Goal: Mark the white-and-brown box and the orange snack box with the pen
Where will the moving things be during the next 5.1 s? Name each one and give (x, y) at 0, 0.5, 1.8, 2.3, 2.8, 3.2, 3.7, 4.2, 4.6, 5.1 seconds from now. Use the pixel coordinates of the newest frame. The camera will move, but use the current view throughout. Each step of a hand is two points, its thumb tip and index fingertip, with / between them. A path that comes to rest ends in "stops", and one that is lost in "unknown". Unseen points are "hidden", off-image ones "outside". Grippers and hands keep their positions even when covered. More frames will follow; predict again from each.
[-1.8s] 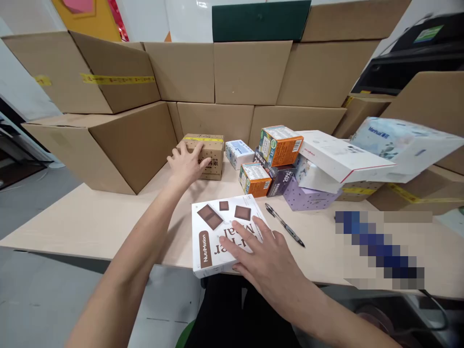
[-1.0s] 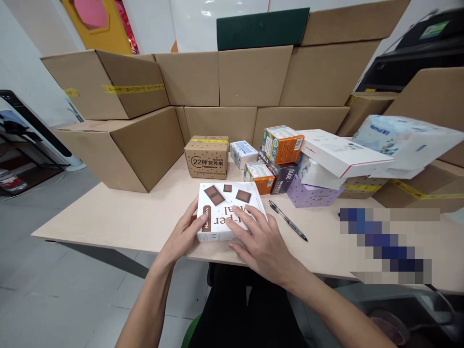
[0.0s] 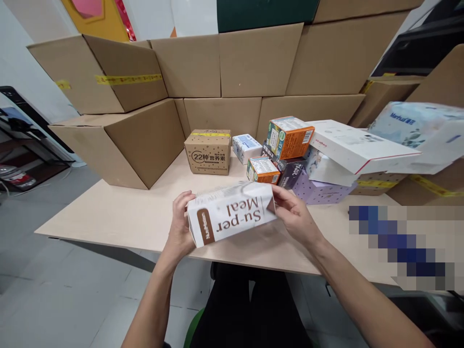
white-and-brown Su-per Meal box: (231, 214) (231, 213) (229, 204) (232, 224) (240, 228) stops
black pen: hidden hidden (285, 210) (307, 188) (314, 192) (275, 190) (281, 187) (275, 184) (272, 185) (282, 183)
left hand: (213, 225)/(197, 196) (194, 218)/(199, 205) (216, 230)/(198, 194) (216, 236)/(197, 211) (217, 239)/(215, 225) (212, 240)/(214, 220) (199, 227)/(211, 213) (212, 231)/(227, 231) stops
right hand: (269, 207)/(260, 187) (270, 208)/(261, 200) (287, 212)/(292, 217) (304, 187)/(304, 185) (319, 182)/(312, 189) (270, 187)/(266, 189) (264, 185)/(264, 191) (256, 183)/(257, 194) (253, 186)/(255, 197) (263, 182)/(262, 191)

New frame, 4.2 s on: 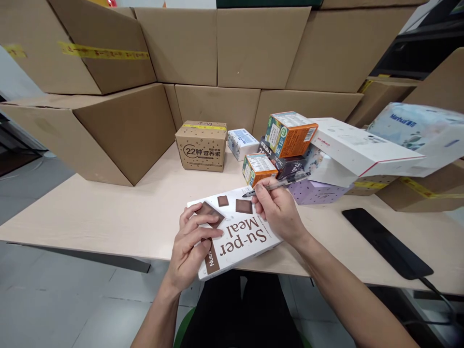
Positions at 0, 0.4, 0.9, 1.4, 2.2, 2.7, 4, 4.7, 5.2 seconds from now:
black pen: (276, 185) (271, 185) (287, 186) (296, 224) (302, 228) stops
black smartphone with cable: (386, 243) (386, 243) (386, 243) (386, 243) (381, 238) hidden (287, 236) stops
left hand: (205, 236)/(222, 236) (205, 237)/(222, 236) (206, 236)/(222, 236) (204, 233)/(188, 200) (209, 207)/(199, 205) (203, 206)/(197, 205) stops
right hand: (255, 184)/(255, 195) (251, 186)/(253, 198) (263, 182)/(260, 192) (282, 224)/(291, 230) (371, 240)/(398, 237) unknown

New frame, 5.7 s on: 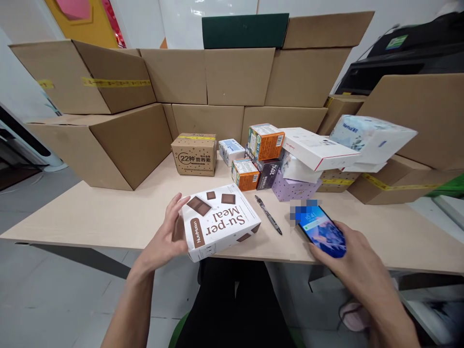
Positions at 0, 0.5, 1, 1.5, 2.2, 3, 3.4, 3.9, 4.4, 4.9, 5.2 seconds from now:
white-and-brown Su-per Meal box: (220, 219) (213, 212) (192, 182) stops
black smartphone with cable: (320, 229) (348, 235) (349, 228) stops
orange Binking snack box: (245, 175) (245, 175) (245, 175) (245, 175) (234, 208) (232, 205) (238, 208) (238, 206) (236, 205) stops
left hand: (191, 241)/(189, 198) (198, 235)/(199, 209) (181, 195)/(179, 178) (239, 191)/(233, 162) (236, 227)/(236, 186) (235, 224)/(225, 180) unknown
right hand: (310, 240)/(328, 222) (340, 238)/(346, 226) (339, 223)/(346, 214) (289, 218)/(288, 218) (286, 219)/(285, 220) (267, 208)/(266, 202) (253, 212)/(249, 200) (254, 215)/(247, 199) (251, 214)/(246, 196) (250, 214)/(246, 197) (246, 218)/(242, 203)

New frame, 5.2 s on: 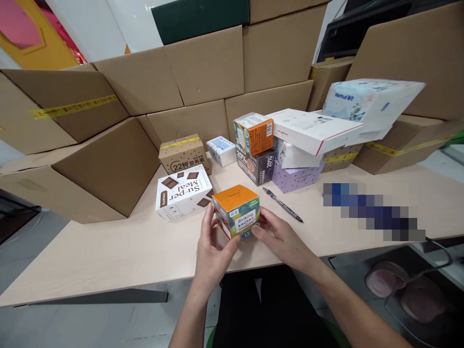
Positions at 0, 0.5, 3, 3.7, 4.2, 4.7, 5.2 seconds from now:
black pen: (283, 204) (283, 204) (283, 204) (283, 204) (283, 204) (330, 191) (290, 183)
orange Binking snack box: (236, 212) (243, 212) (242, 220) (240, 220) (244, 220) (244, 218) (248, 221)
left hand: (238, 234)/(211, 203) (245, 246)/(217, 210) (240, 240)/(214, 207) (240, 239)/(214, 207) (242, 240)/(217, 208) (242, 239)/(218, 208) (247, 244)/(226, 209)
right hand: (251, 227)/(244, 209) (253, 225)/(262, 192) (268, 216)/(247, 211) (265, 214)/(247, 215) (282, 206)/(289, 206) (294, 190)/(301, 192) (254, 191)/(255, 196)

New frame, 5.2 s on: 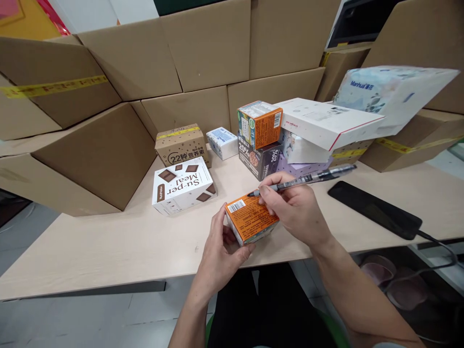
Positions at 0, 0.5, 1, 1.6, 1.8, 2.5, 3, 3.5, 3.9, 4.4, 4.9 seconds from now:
black pen: (303, 180) (287, 182) (286, 182) (348, 172) (296, 195) (284, 206) stops
black smartphone with cable: (374, 209) (374, 209) (374, 209) (374, 209) (374, 209) (368, 204) (371, 204) (334, 219) (303, 226) (283, 228) (282, 228)
right hand: (261, 188)/(262, 193) (252, 191)/(254, 200) (251, 191)/(254, 201) (291, 176)/(284, 185) (286, 205)/(293, 210) (336, 206)/(358, 189) (363, 214)/(378, 203) (322, 232)/(342, 198) (291, 237)/(307, 198) (278, 238)/(291, 200) (277, 237)/(290, 200)

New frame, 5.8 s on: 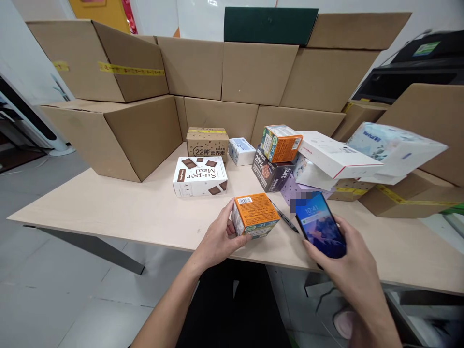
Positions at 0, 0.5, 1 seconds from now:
black smartphone with cable: (320, 226) (366, 246) hidden
orange Binking snack box: (255, 216) (255, 215) (223, 184)
left hand: (250, 237)/(238, 199) (249, 237)/(238, 200) (212, 202)/(208, 171)
right hand: (305, 238)/(327, 214) (354, 246)/(364, 235) unknown

